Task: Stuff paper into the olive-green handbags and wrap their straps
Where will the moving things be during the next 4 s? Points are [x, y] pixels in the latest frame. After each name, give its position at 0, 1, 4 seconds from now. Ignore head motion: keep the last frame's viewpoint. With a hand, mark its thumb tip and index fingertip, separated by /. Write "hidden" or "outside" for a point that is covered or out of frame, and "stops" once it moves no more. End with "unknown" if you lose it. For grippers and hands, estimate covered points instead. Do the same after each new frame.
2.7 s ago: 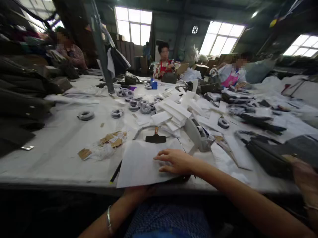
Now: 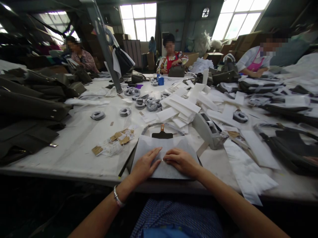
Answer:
left hand: [159, 161]/[162, 148] [162, 164]/[164, 157] [163, 161]/[170, 158]

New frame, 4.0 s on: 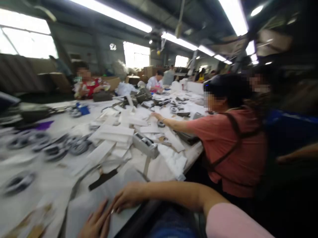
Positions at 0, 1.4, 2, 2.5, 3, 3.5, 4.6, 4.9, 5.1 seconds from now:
olive-green handbag: [110, 202] [110, 202] [110, 202] [109, 203] [110, 205] [113, 207] [111, 206] [110, 208] [109, 209]
thin white wrapping sheet: [107, 204] [109, 202] [106, 193] [105, 197] [108, 199] [113, 207] [109, 211] stops
left hand: [112, 210]/[119, 199] [101, 223]/[107, 207] [98, 202]/[96, 193] [96, 201]/[90, 207] [99, 195]/[98, 195] [113, 229]/[113, 202] [112, 228]/[108, 208] [108, 233]/[117, 218] [112, 234]/[118, 216]
right hand: [120, 211]/[116, 213] [122, 208]/[112, 194] [118, 184]/[115, 177] [115, 188]/[121, 183] [117, 193]/[119, 185] [116, 192]/[118, 184] [114, 210]/[106, 215] [114, 211]/[108, 217] [113, 213]/[112, 214]

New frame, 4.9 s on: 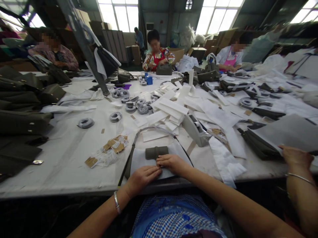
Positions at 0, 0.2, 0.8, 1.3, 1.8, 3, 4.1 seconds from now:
flat white foam strip: [173, 106] [173, 106] [173, 106] [173, 106] [173, 106] [152, 167] [156, 166]
left hand: [155, 177]/[162, 173] [157, 180]/[163, 172] [157, 183]/[163, 173] [155, 181]/[162, 174] [156, 183]/[163, 173] [155, 183]/[162, 173] [160, 178]/[162, 165]
right hand: [160, 166]/[156, 167] [159, 167]/[158, 167] [158, 167]/[158, 165] [159, 150]/[159, 149] [179, 113]/[180, 105] [169, 171]/[159, 162] [175, 166]/[170, 163]

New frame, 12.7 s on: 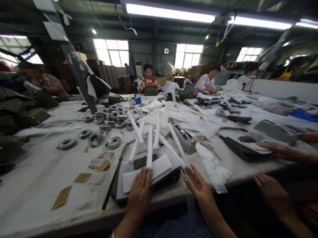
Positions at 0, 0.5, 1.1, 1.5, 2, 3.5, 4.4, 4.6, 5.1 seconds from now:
bunch of white foam rods: [148, 138] [143, 139] [143, 139] [143, 139] [140, 137] [114, 145] stops
single white foam rod: [178, 145] [182, 148] [182, 148] [182, 148] [182, 148] [174, 136] [160, 186] [160, 184] hidden
left hand: [148, 184]/[152, 171] [151, 185]/[152, 171] [150, 186]/[153, 172] [147, 185]/[152, 172] [146, 184]/[152, 172] [142, 183]/[152, 170] [153, 192]/[151, 169] [151, 188]/[152, 169] [151, 186]/[157, 172]
right hand: [187, 178]/[191, 164] [210, 232]/[204, 222] [213, 209]/[204, 204] [165, 142]/[167, 134] [150, 137]/[155, 128] [185, 150]/[184, 145] [168, 184]/[163, 182] [169, 186]/[162, 183] [181, 177]/[177, 176]

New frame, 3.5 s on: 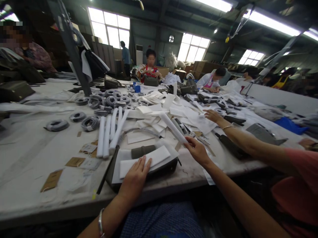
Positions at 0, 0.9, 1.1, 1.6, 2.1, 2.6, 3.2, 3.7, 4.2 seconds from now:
single white foam rod: [174, 129] [158, 175] [158, 173] hidden hidden hidden [150, 178] [147, 178] hidden
left hand: [139, 172]/[150, 160] [149, 180]/[150, 158] [148, 176]/[150, 159] [148, 175]/[155, 162] [148, 175]/[157, 163] stops
right hand: [185, 143]/[183, 138] [166, 174]/[161, 172] [166, 176]/[161, 173] [179, 168]/[174, 167] [170, 166]/[163, 161] [179, 168]/[177, 157] [175, 168]/[172, 161] [174, 165]/[172, 159] [202, 158]/[200, 152]

